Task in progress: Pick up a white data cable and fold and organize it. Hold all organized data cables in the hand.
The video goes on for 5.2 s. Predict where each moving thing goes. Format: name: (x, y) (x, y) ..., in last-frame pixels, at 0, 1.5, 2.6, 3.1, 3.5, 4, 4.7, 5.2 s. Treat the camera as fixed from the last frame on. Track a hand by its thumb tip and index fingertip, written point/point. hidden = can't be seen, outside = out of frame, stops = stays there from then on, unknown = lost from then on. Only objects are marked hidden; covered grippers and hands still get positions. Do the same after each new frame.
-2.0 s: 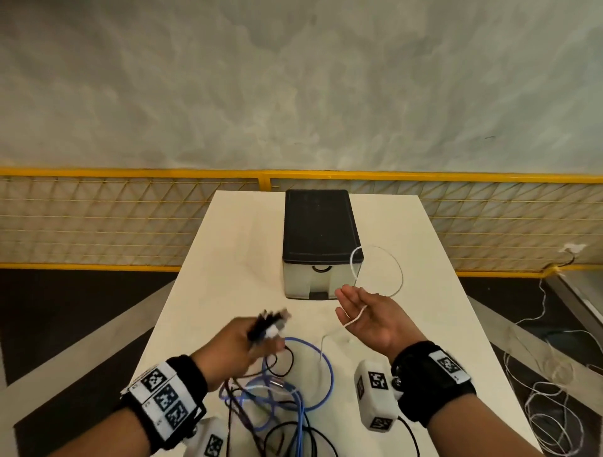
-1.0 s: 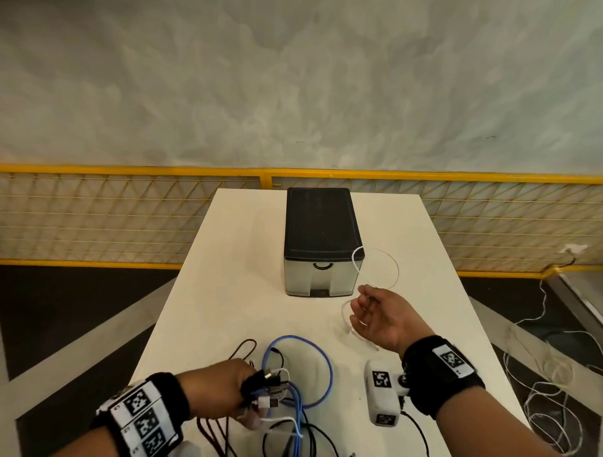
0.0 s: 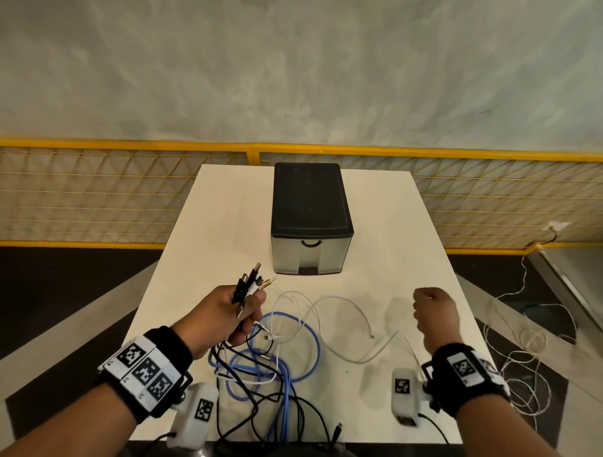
bundle of black, white and blue data cables: (256, 344) (273, 297) (299, 311) (263, 352) (240, 350) (257, 281) (267, 248) (264, 262)
left hand: (262, 291)/(258, 315) (286, 235)/(294, 253) (322, 289)/(323, 274) (274, 345)/(273, 338) (240, 311)/(225, 308) (296, 214)/(295, 239) (301, 203)/(323, 233) (258, 135)/(244, 195)
right hand: (415, 294)/(411, 298) (327, 297)/(333, 293) (313, 276)/(289, 265) (370, 249)/(366, 246) (409, 280)/(405, 284) (370, 236)/(365, 225) (260, 258)/(244, 255) (280, 344)/(275, 346)

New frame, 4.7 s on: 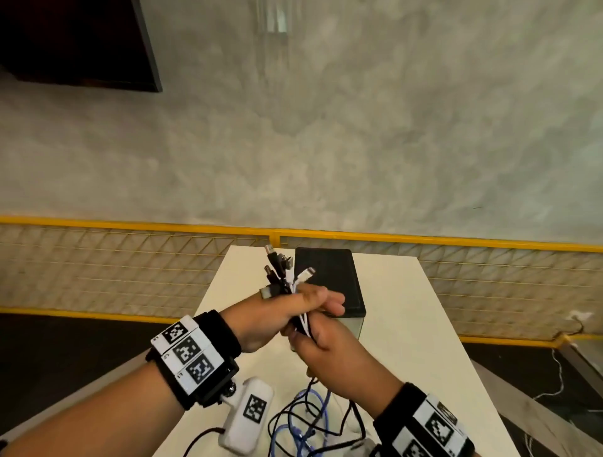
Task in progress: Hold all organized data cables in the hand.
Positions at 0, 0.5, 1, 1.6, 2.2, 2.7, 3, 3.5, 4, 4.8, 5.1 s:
bundle of black, white and blue data cables: (297, 320) (293, 332) (282, 345) (273, 383) (313, 387) (309, 385) (314, 376) (298, 315) (308, 329) (311, 341) (316, 348)
left hand: (324, 286)/(340, 310) (296, 239)/(285, 279) (292, 250)/(281, 289) (305, 315)/(281, 346) (314, 412)/(323, 386) (314, 391)/(321, 389) (332, 381)/(330, 388) (294, 306)/(275, 312) (303, 321)/(283, 321) (333, 308)/(336, 325) (339, 318)/(345, 323)
right hand: (290, 329)/(280, 325) (301, 413)/(297, 415) (294, 415)/(298, 339) (294, 402)/(312, 397) (310, 390)/(310, 376) (312, 366)/(318, 346) (309, 358)/(305, 355) (341, 439)/(344, 440) (343, 383)/(348, 322) (335, 308)/(315, 303) (338, 313)/(322, 303)

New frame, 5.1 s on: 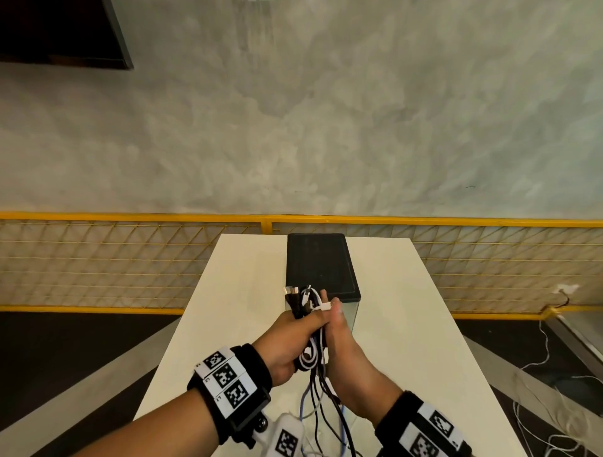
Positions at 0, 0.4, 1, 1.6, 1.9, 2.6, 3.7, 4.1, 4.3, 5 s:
bundle of black, white and blue data cables: (311, 337) (308, 336) (298, 311) (295, 315) (298, 340) (304, 373) (301, 347) (311, 330) (319, 337) (315, 347)
left hand: (333, 306)/(340, 311) (327, 309)/(336, 315) (315, 281)/(308, 293) (312, 280)/(297, 294) (331, 325)/(319, 328) (331, 392)/(338, 373) (323, 341)/(320, 351) (330, 309)/(327, 324) (339, 314)/(342, 326) (339, 341)/(341, 337)
right hand: (333, 301)/(316, 291) (343, 296)/(336, 279) (300, 359)/(294, 347) (299, 387)/(300, 377) (322, 403)/(330, 398) (326, 363)/(330, 354) (338, 361)/(341, 362) (340, 299)/(333, 304) (336, 297)/(314, 295) (351, 294)/(301, 307)

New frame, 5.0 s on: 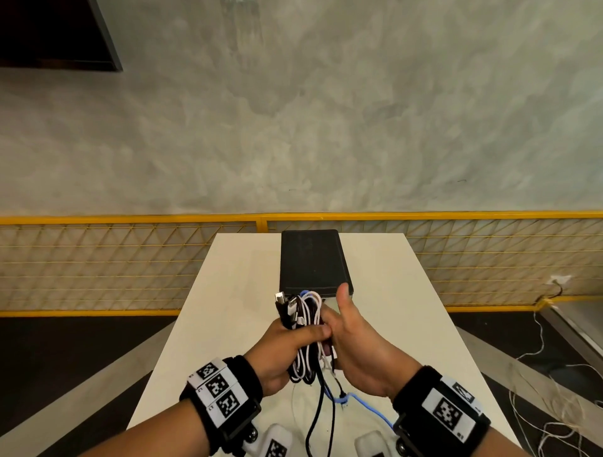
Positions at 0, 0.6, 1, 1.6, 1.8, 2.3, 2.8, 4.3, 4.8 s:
bundle of black, white and blue data cables: (305, 337) (295, 309) (288, 297) (287, 337) (287, 341) (290, 318) (294, 367) (289, 352) (286, 340)
left hand: (328, 331)/(331, 327) (312, 297)/(315, 304) (304, 279)/(294, 292) (312, 336)/(297, 333) (313, 342)/(298, 339) (316, 316)/(303, 319) (312, 378)/(319, 365) (312, 370)/(313, 357) (306, 357)/(309, 347)
right hand: (338, 285)/(291, 299) (304, 321)/(332, 278) (296, 380)/(298, 389) (326, 393)/(323, 398) (334, 399)/(323, 369) (294, 410)/(307, 406) (311, 374)/(310, 370) (324, 352)/(313, 305) (317, 343)/(324, 335)

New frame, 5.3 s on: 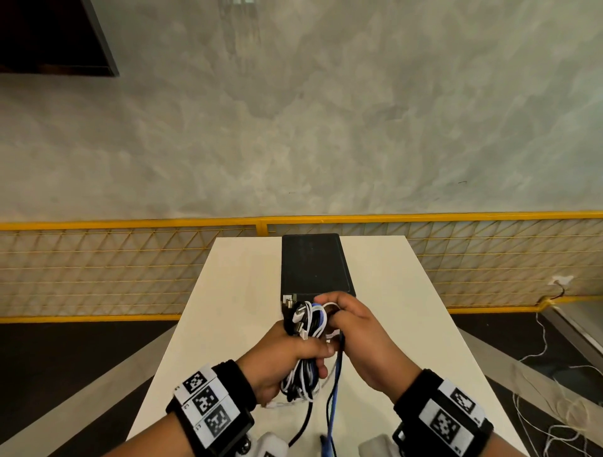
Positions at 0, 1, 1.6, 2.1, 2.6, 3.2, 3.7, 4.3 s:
bundle of black, white and blue data cables: (305, 349) (290, 360) (308, 362) (298, 352) (301, 348) (286, 329) (302, 346) (303, 347)
left hand: (333, 353)/(335, 347) (312, 377)/(305, 373) (333, 380)/(337, 363) (307, 375)/(299, 359) (298, 372)/(303, 359) (294, 349)/(298, 339) (322, 353)/(329, 343) (328, 354)/(331, 332)
right hand: (330, 322)/(310, 306) (337, 371)/(345, 369) (331, 344)/(327, 341) (341, 370)/(347, 371) (308, 376)/(299, 306) (310, 334)/(317, 340) (314, 315)/(303, 313) (312, 300)/(308, 282)

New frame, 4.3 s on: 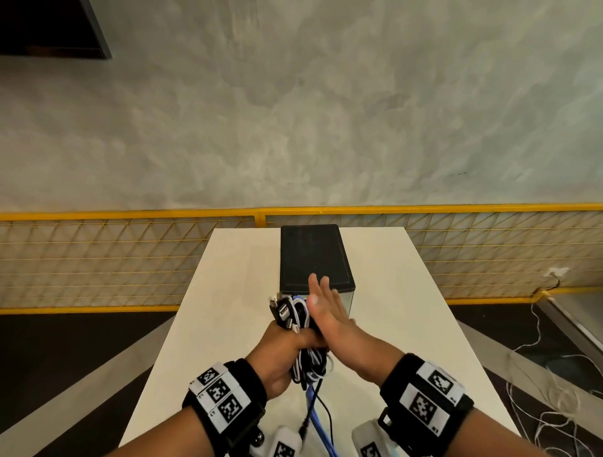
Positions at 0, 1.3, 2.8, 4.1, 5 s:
bundle of black, white and blue data cables: (303, 337) (281, 324) (286, 346) (301, 343) (286, 315)
left hand: (329, 344)/(332, 322) (301, 324)/(296, 334) (308, 349)/(316, 333) (320, 345)/(326, 319) (306, 317)/(310, 310)
right hand: (313, 290)/(308, 272) (294, 380)/(308, 384) (305, 337)/(316, 338) (327, 299)/(302, 308) (316, 372)/(312, 330)

